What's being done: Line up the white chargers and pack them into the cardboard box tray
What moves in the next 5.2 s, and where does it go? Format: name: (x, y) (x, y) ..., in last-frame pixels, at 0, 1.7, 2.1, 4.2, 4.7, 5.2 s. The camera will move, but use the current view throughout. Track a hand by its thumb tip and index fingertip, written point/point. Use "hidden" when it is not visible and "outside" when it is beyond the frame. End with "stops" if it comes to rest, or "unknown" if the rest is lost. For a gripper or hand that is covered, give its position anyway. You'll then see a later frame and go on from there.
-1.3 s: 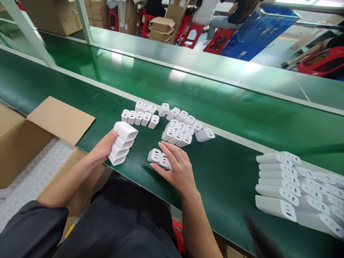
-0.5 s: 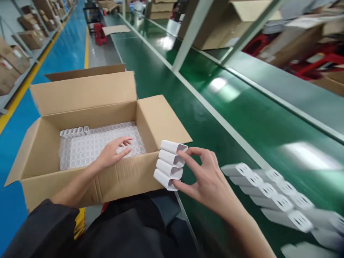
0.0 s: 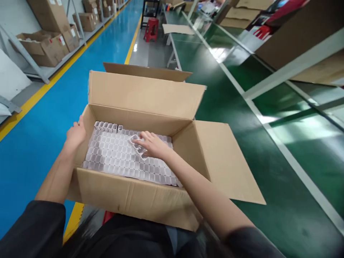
stack of four white chargers: (139, 145) hidden hidden (104, 129) stops
row of three white chargers: hidden hidden outside (119, 134) stops
left hand: (88, 126)/(85, 118) outside outside (161, 194)/(163, 193) (157, 194)/(162, 194) (170, 194)/(178, 186)
right hand: (144, 152)/(134, 141) outside unknown

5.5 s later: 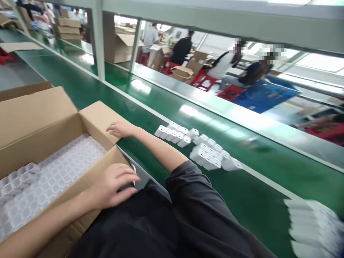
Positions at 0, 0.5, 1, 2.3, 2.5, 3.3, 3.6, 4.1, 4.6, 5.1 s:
white charger: (202, 154) (202, 154) (202, 154) hidden hidden (192, 157) (196, 159) (195, 157) (198, 163) (195, 161)
white charger: (210, 158) (210, 158) (210, 158) (205, 157) (204, 156) (203, 162) (205, 166) (204, 166) (206, 161) (203, 165)
white charger: (218, 163) (218, 163) (218, 163) (205, 166) (204, 166) (218, 164) (215, 171) (214, 173) (208, 167) (218, 174)
white charger: (232, 164) (232, 163) (232, 162) (241, 164) stops
right hand: (112, 133)/(106, 133) (208, 148)/(198, 142) (240, 161)/(231, 156) (213, 174)/(211, 163) (214, 172)/(211, 163) (216, 167)/(218, 159) (208, 176)/(210, 158) (202, 170)/(207, 162) (203, 173)/(209, 158) (227, 164)/(225, 158)

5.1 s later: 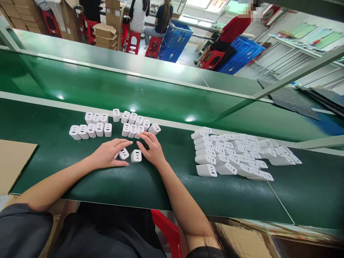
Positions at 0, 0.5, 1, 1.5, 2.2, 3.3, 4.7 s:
white charger: (124, 153) (124, 153) (124, 153) hidden hidden hidden (107, 152)
white charger: (136, 156) (135, 150) (131, 152) (122, 153) (118, 147) (116, 151) (114, 154)
white charger: (126, 130) (126, 130) (126, 130) (126, 130) (126, 142) (108, 155) (108, 155)
white charger: (146, 125) (146, 125) (146, 125) (146, 125) (146, 125) (146, 125) (136, 155)
white charger: (154, 129) (154, 129) (154, 129) (154, 129) (154, 129) (153, 126) (145, 157)
left hand: (128, 163)/(132, 143) (123, 161)/(131, 142) (120, 167)/(130, 139) (126, 160)/(127, 143) (122, 153)/(120, 142) (122, 158)/(124, 142) (113, 163)/(116, 147)
right hand: (140, 141)/(138, 135) (133, 158)/(129, 144) (129, 162)/(125, 145) (136, 148)/(134, 139) (132, 151)/(124, 140) (146, 130)/(151, 117) (147, 155)/(131, 146)

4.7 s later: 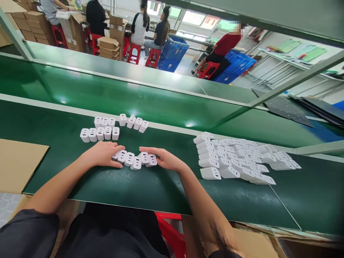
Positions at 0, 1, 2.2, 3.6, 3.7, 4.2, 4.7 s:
white charger: (116, 155) (101, 154) stops
white charger: (122, 156) (109, 154) stops
white charger: (152, 160) (147, 162) (147, 162) (148, 165) (147, 165) (148, 167) (140, 166)
white charger: (100, 133) (105, 137) (82, 155) stops
white charger: (108, 133) (113, 137) (151, 150) (160, 165) stops
white charger: (116, 133) (120, 138) (157, 147) (165, 167) (165, 167) (166, 168) (157, 168)
left hand: (121, 165)/(124, 150) (106, 141)/(105, 132) (89, 162)/(89, 146) (151, 170)/(150, 159) (152, 173)/(151, 160) (153, 175)/(153, 157) (144, 179)/(147, 154)
right hand: (154, 158)/(139, 149) (124, 136)/(111, 134) (151, 154)/(149, 139) (169, 178)/(154, 161) (168, 179)/(155, 162) (159, 178)/(154, 159) (149, 179)/(147, 157)

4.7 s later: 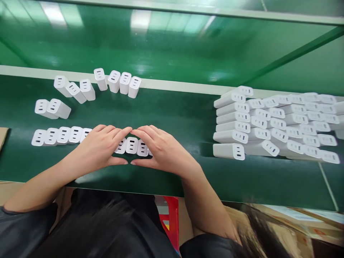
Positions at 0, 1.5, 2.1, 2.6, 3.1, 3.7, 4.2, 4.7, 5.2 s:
white charger: (87, 135) hidden hidden hidden hidden hidden (105, 140) (118, 138) (122, 138)
white charger: hidden hidden hidden hidden hidden hidden (115, 141) (128, 139) (131, 138)
white charger: (121, 146) (106, 144) (106, 144) (106, 144) hidden hidden hidden hidden hidden
white charger: (39, 137) (39, 137) (39, 137) (39, 137) (39, 137) (39, 137) (38, 141) (71, 145) (74, 146)
white charger: (132, 145) (119, 146) (187, 99) hidden hidden hidden hidden hidden hidden
white charger: (143, 148) (129, 149) (198, 98) hidden hidden hidden hidden hidden hidden
left hand: (127, 160)/(131, 130) (105, 154)/(111, 128) (100, 151)/(105, 124) (69, 116)/(79, 106) (84, 150)/(90, 123) (105, 148)/(104, 132) (57, 155)/(41, 121) (87, 160)/(66, 126) (76, 141)/(88, 117)
right hand: (131, 162)/(129, 134) (119, 157)/(120, 134) (181, 100)/(195, 94) (156, 101)/(169, 87) (87, 150)/(88, 128) (107, 147)/(106, 132) (110, 149)/(106, 131) (116, 147)/(113, 130) (121, 147)/(116, 129)

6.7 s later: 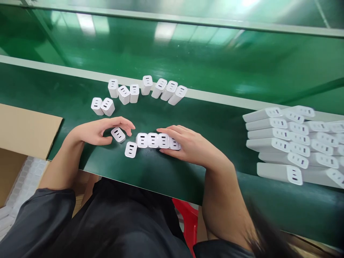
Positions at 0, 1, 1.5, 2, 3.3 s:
white charger: (131, 150) (131, 150) (131, 150) (133, 143) (145, 141)
white charger: (164, 141) (164, 141) (167, 141) (167, 141) (162, 123)
white charger: (175, 143) (175, 143) (179, 142) (179, 141) (173, 125)
white charger: hidden hidden hidden (190, 144) (184, 149)
white charger: (118, 135) (120, 145) stops
left hand: (115, 141)/(134, 130) (119, 140)/(134, 140) (132, 168)/(144, 140) (132, 151)/(137, 136) (157, 128)/(161, 112)
right hand: (162, 147)/(157, 131) (161, 147)/(156, 131) (167, 152)/(163, 128) (176, 149)/(171, 136) (173, 133)/(167, 115)

